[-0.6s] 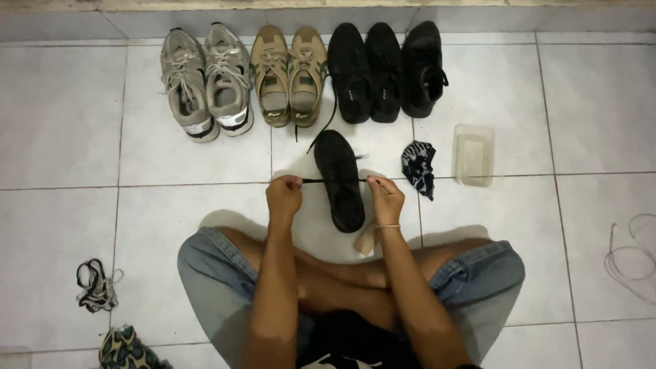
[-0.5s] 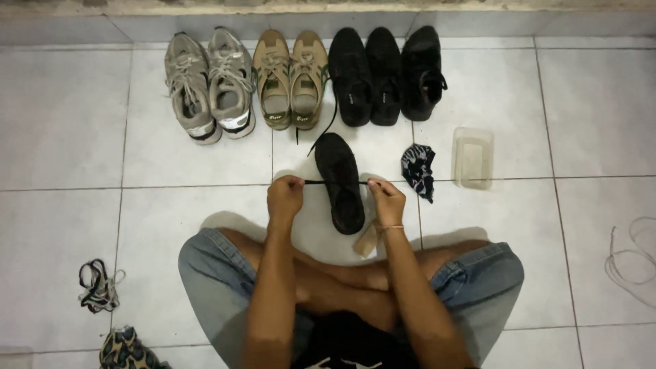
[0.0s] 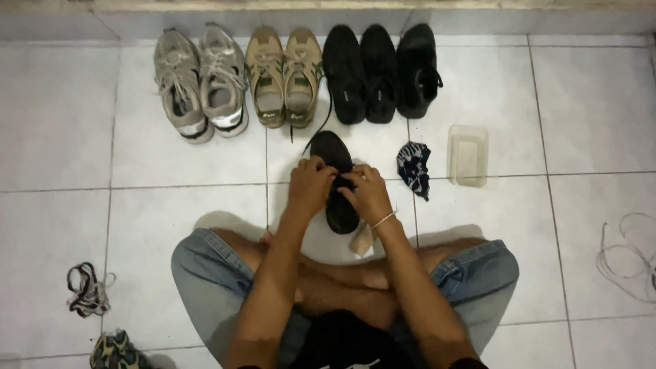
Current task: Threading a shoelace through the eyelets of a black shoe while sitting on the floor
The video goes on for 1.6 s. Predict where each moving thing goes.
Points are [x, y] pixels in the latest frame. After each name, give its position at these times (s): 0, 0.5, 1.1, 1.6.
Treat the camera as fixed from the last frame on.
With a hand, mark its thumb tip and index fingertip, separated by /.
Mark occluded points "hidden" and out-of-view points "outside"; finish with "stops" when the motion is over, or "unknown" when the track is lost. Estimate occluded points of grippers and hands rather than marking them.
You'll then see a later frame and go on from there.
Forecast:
black shoe: [335, 181] [332, 183] [333, 179] [341, 163]
left hand: [334, 178]/[335, 175] [323, 185]/[318, 182] [321, 188]/[299, 181] [337, 194]/[329, 165]
right hand: [341, 190]/[344, 179] [346, 186]/[350, 180] [331, 206]/[346, 170] [330, 209]/[353, 168]

